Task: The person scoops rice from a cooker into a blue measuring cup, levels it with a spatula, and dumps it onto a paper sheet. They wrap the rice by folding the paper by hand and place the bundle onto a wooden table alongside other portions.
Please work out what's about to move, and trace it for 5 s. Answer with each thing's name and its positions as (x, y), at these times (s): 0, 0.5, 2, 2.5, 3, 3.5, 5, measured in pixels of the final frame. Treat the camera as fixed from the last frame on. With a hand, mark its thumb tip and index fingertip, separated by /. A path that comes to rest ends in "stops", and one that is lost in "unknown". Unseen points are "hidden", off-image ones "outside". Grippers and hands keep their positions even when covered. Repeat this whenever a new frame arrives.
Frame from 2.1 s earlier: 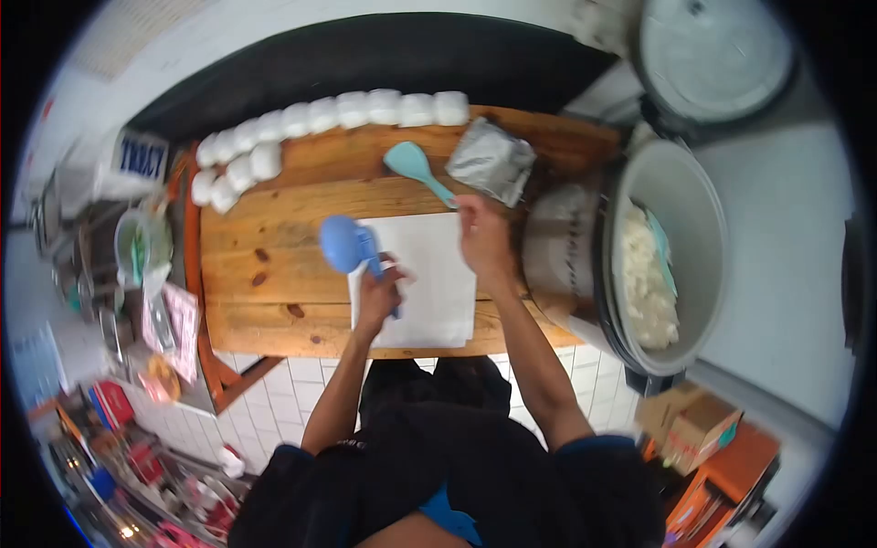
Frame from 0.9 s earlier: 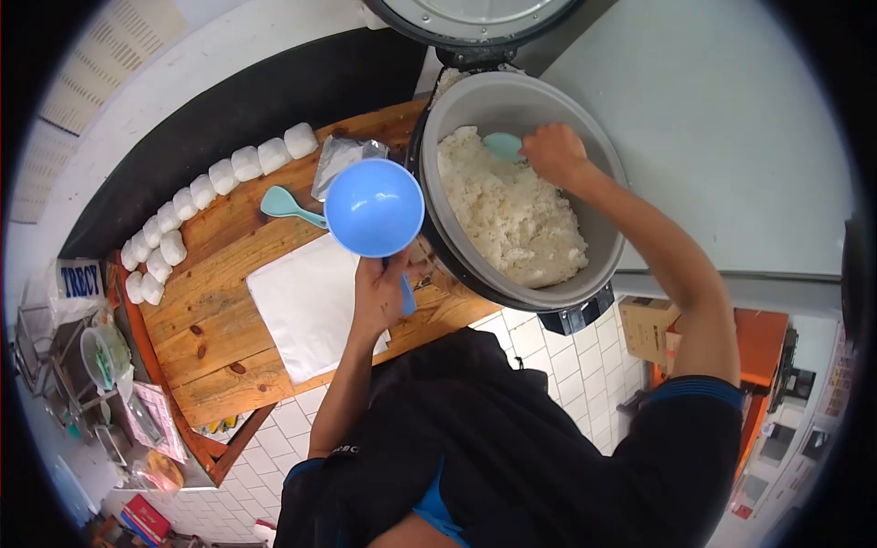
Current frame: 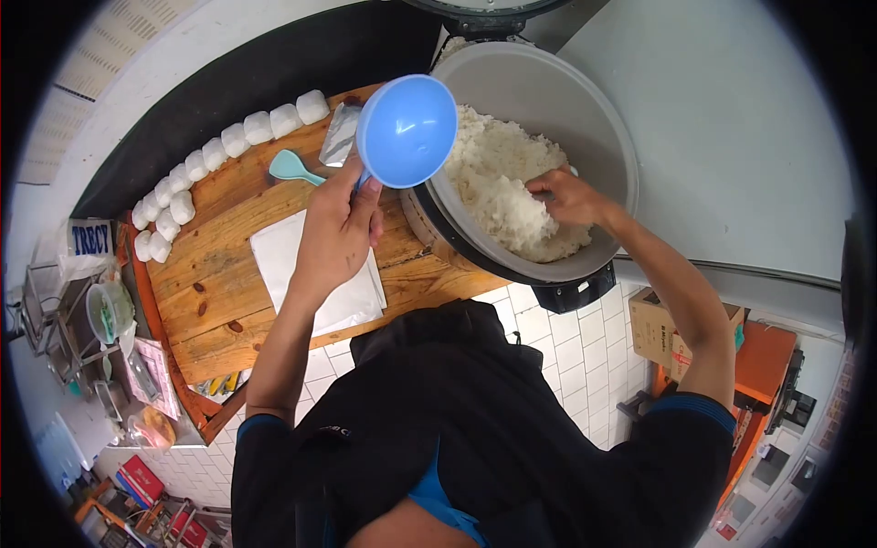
blue measuring cup: (406, 132) (502, 127) (488, 110) (518, 133) (530, 127) (546, 141) (392, 264)
teal rice paddle: (543, 196) hidden (559, 169) (564, 156) (553, 121) (571, 154) (537, 162)
portion of white rice: (518, 212) (561, 118) (500, 94) (531, 116) (541, 105) (556, 134) (394, 254)
left hand: (377, 173)/(386, 153) (474, 150)/(467, 149) (464, 129)/(450, 139) (504, 152)/(506, 160) (507, 160)/(502, 146) (502, 168)/(511, 146) (350, 323)/(377, 302)
right hand: (540, 197)/(532, 195) (608, 143)/(597, 124) (575, 170)/(576, 170) (591, 215)/(592, 199) (586, 147)/(581, 178) (590, 150)/(584, 181) (425, 239)/(372, 236)

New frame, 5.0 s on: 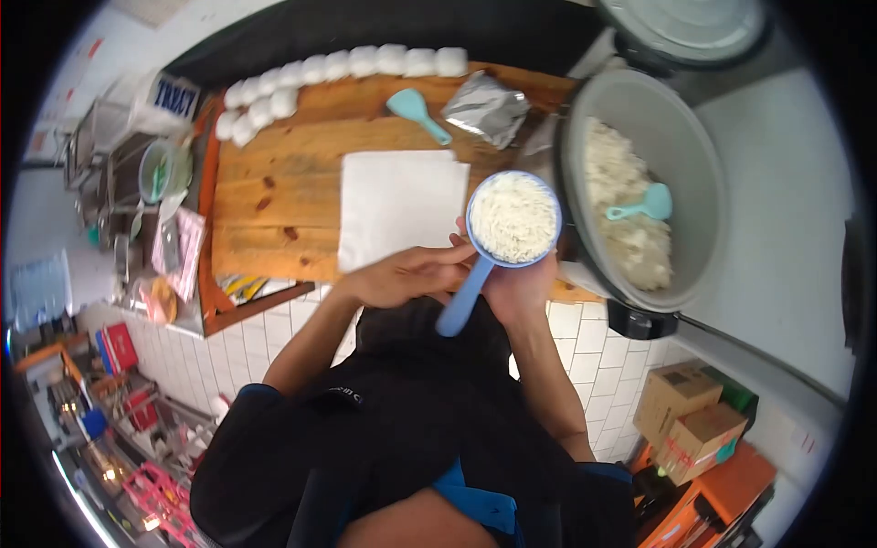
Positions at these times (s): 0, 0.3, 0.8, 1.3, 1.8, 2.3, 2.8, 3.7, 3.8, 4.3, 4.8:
blue measuring cup: (511, 223) (392, 215) (476, 162) stops
white paper rice wrapper: (401, 210) (401, 210) (401, 210) (401, 210) (397, 217) (398, 224) (398, 230) (395, 235) (397, 233) (387, 238) (395, 241)
portion of white rice: (514, 216) (448, 214) (386, 214) (386, 214) (386, 214) (392, 226) (392, 230) hidden hidden hidden hidden
left hand: (452, 260)/(480, 254) (366, 244)/(356, 198) (365, 249)/(357, 198) (367, 251)/(357, 198) (375, 278)/(373, 241) (338, 258)/(346, 248) (344, 266)/(354, 252) (346, 230)/(342, 232) (359, 239)/(360, 229) (368, 231)/(370, 208) (365, 239)/(371, 231)
right hand: (548, 215)/(495, 192) (387, 211)/(396, 197) (467, 164)/(486, 152) (417, 244)/(424, 226) (419, 248)/(424, 229) (449, 271)/(430, 257) (448, 283)/(437, 272) (443, 236)/(450, 248) (439, 214)/(447, 214) (390, 249)/(390, 230) (418, 248)/(415, 238)

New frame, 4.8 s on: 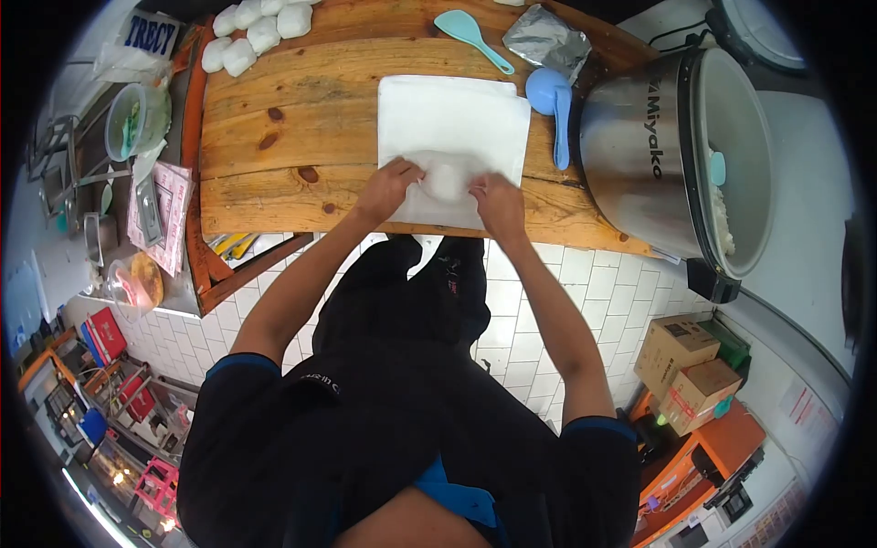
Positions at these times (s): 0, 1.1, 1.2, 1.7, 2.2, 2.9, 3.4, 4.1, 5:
blue measuring cup: (550, 95) (550, 95) (550, 95) (552, 97) (577, 63) (648, 65) (646, 72) (620, 56) (747, 150)
teal rice paddle: (717, 169) (717, 169) (717, 169) (717, 169) (725, 170) (736, 158) (690, 123) (719, 162) (760, 162)
white paper rice wrapper: (447, 181) (335, 30) (331, 8) stops
left hand: (410, 178)/(420, 168) (352, 35)/(322, 22) (344, 16)/(321, 1) (485, 130)/(482, 115) (631, 118)/(630, 106) (660, 94)/(657, 89) (660, 109)/(658, 107) (637, 95)/(638, 93) (732, 159)/(725, 156)
right hand: (478, 189)/(475, 178) (422, 160)/(432, 139) (443, 156)/(450, 138) (547, 122)/(567, 109) (710, 168)/(713, 168) (744, 188)/(745, 177) (710, 134)/(709, 133) (710, 169)/(706, 162) (767, 204)/(772, 188)

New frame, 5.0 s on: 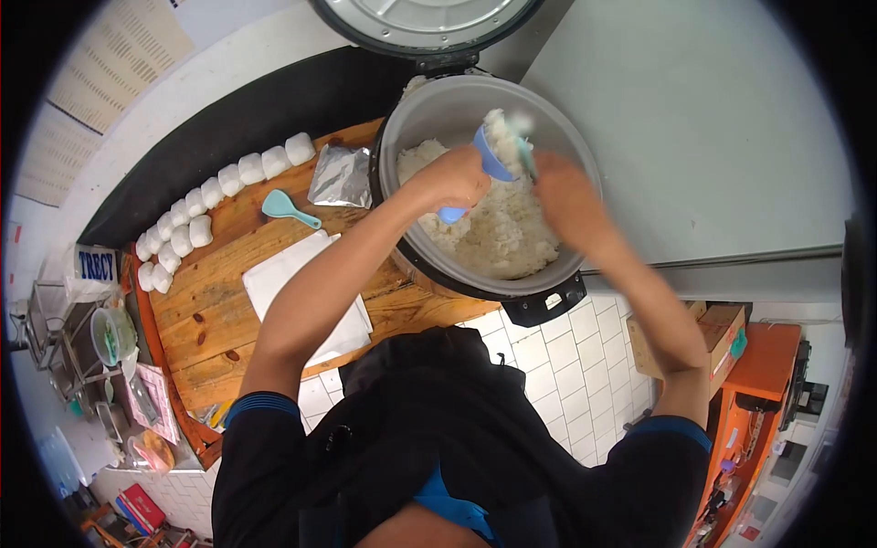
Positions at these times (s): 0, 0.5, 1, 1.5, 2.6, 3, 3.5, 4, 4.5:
blue measuring cup: (493, 155) (464, 149) (463, 165) (459, 144) (474, 135) (492, 178) (483, 163) (480, 150) (483, 190)
teal rice paddle: (523, 148) (515, 148) (488, 135) (469, 195) (533, 195) (510, 153) (532, 133) (561, 154) (491, 164)
portion of white rice: (503, 140) (472, 130) (469, 150) (461, 126) (478, 119) (499, 163) (490, 148) (481, 138) (483, 188)
left hand: (469, 185)/(467, 186) (459, 178)/(465, 183) (447, 186)/(445, 193) (443, 175)/(450, 183) (462, 172)/(465, 177) (466, 206)/(472, 195) (457, 205)/(454, 175) (462, 194)/(468, 175) (458, 225)/(459, 214)
right hand: (548, 184)/(544, 164) (541, 172)/(539, 181) (519, 143)/(525, 157) (471, 185)/(468, 176) (558, 234)/(562, 226) (531, 165)/(542, 198) (546, 160)/(547, 203) (578, 176)/(566, 212) (527, 186)/(531, 208)

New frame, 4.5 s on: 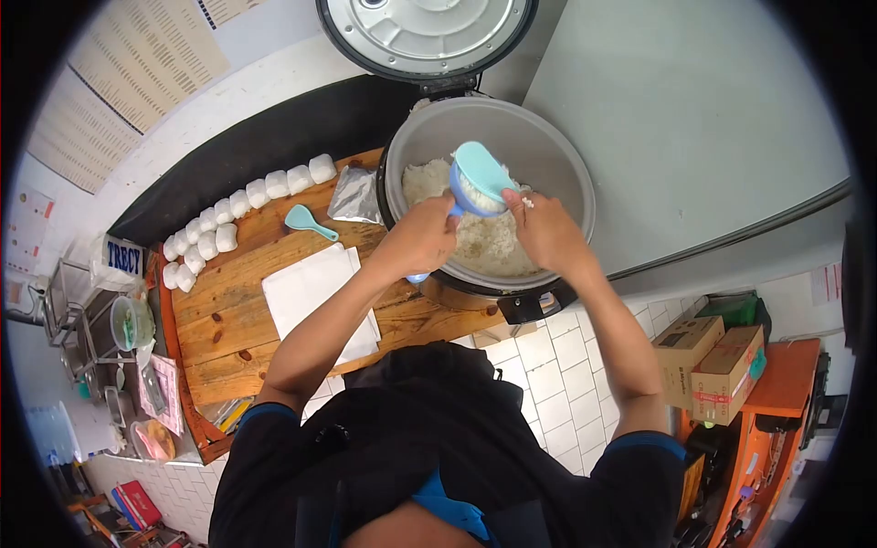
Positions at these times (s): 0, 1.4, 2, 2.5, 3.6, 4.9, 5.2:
blue measuring cup: (474, 190) (368, 238) stops
teal rice paddle: (486, 173) (524, 212) stops
white paper rice wrapper: (319, 304) (319, 304) (319, 304) (318, 317) (313, 322) (316, 330) (311, 331)
portion of white rice: (478, 193) (317, 315) (317, 315) (317, 315) hidden hidden hidden
left hand: (451, 222)/(454, 213) (307, 344)/(286, 304) (308, 343)/(287, 305) (316, 367)/(308, 343) (315, 336)/(303, 318) (302, 333)/(302, 326) (307, 334)/(313, 332)
right hand: (513, 184)/(523, 210) (352, 247)/(360, 233) (347, 328)/(347, 311) (359, 335)/(348, 318) (312, 292)/(308, 277) (316, 338)/(324, 323) (306, 339)/(315, 327)

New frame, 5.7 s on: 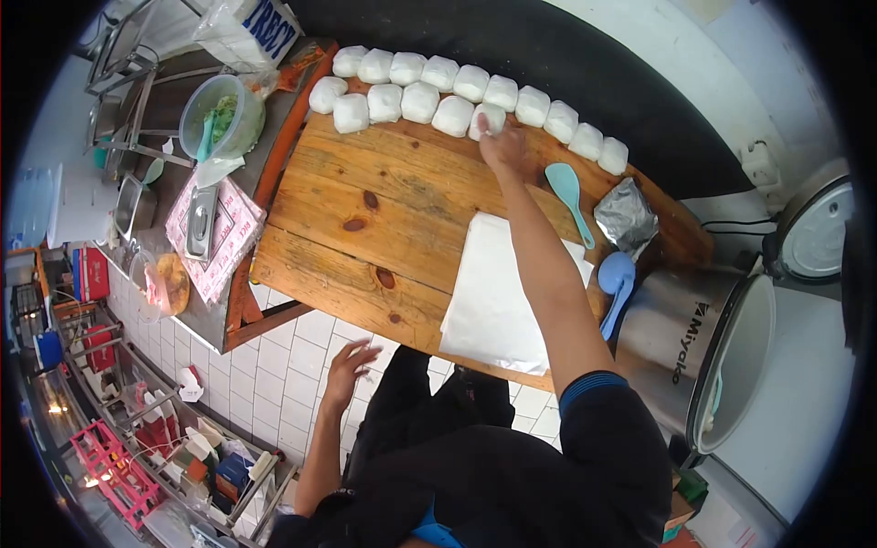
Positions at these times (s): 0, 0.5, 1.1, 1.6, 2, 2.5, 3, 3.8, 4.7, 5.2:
blue measuring cup: (617, 277) (617, 277) (617, 277) (617, 277) (618, 274) (692, 308) (672, 296) (708, 314) (748, 352) (754, 365)
teal rice paddle: (715, 397) (715, 397) (715, 397) (728, 370) (710, 349) (716, 307) (694, 358) (698, 387) (752, 359) (747, 349)
teal rice paddle: (567, 192) (598, 193) (754, 400) (674, 228) stops
left hand: (364, 348)/(370, 340) (429, 332)/(428, 320) (746, 417)/(749, 399) (675, 228)/(665, 230) (622, 296)/(629, 276) (682, 319)/(693, 335) (678, 332)/(674, 342) (705, 350)/(696, 353) (734, 371)/(734, 363) (742, 380)/(744, 370)
right hand: (485, 118)/(507, 125) (592, 224)/(590, 224) (734, 440)/(729, 422) (732, 397)/(738, 385) (714, 371)/(726, 361) (732, 320)/(732, 316) (717, 364)/(719, 364) (709, 397)/(706, 384) (753, 397)/(739, 402) (755, 392)/(736, 399)

